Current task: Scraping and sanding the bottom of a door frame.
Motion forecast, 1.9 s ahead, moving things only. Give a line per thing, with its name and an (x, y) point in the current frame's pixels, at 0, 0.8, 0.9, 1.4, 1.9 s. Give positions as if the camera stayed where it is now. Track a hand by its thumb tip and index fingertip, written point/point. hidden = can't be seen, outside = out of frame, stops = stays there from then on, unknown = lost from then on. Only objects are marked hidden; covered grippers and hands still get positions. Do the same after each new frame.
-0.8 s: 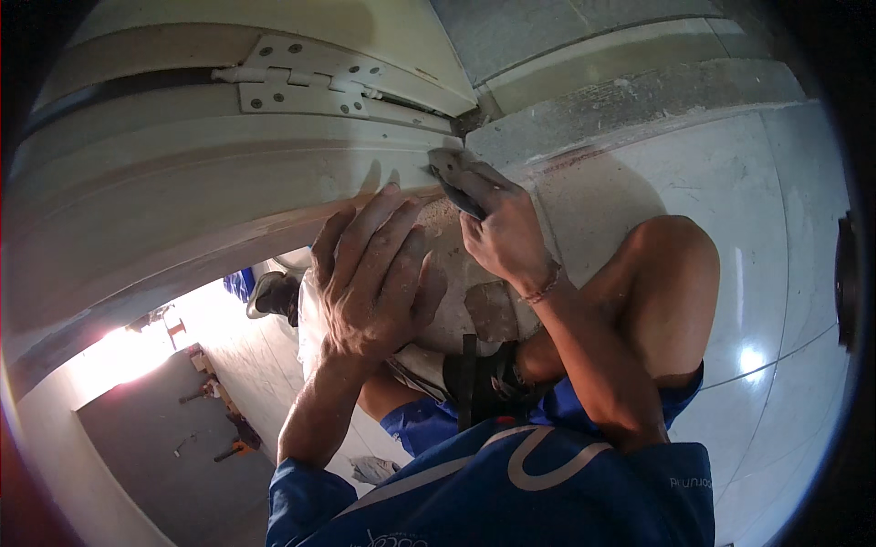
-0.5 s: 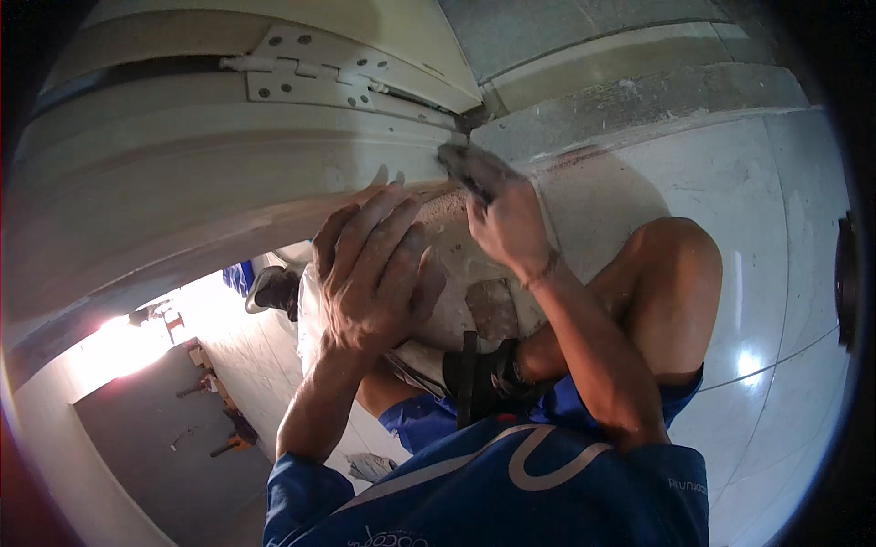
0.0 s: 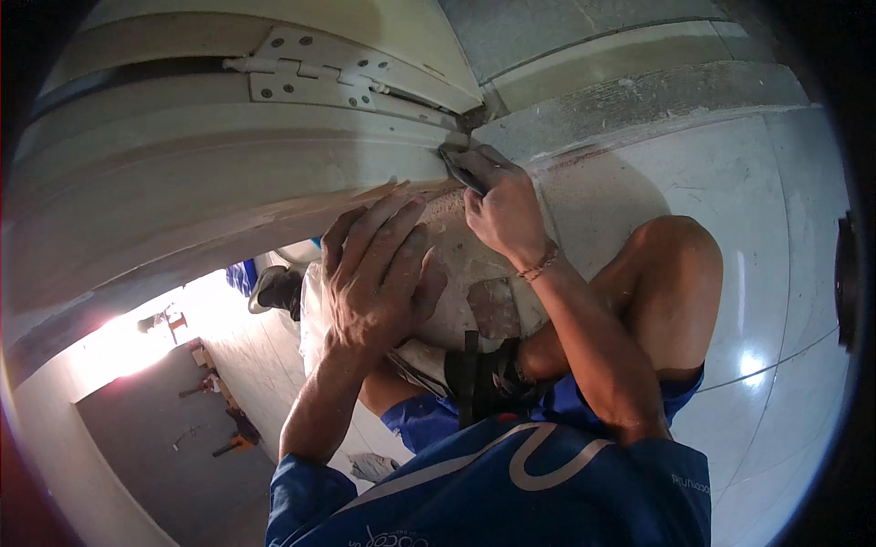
folded piece of sandpaper: (461, 165) (447, 172) (446, 178) (558, 189) (560, 175)
left hand: (420, 255)/(422, 232) (356, 255)/(381, 221) (350, 271)/(359, 232) (389, 226)/(343, 169) (526, 327)/(528, 295)
right hand: (470, 198)/(452, 160) (450, 208)/(444, 175) (439, 220)/(433, 181) (542, 210)/(538, 175) (543, 188)/(541, 173)

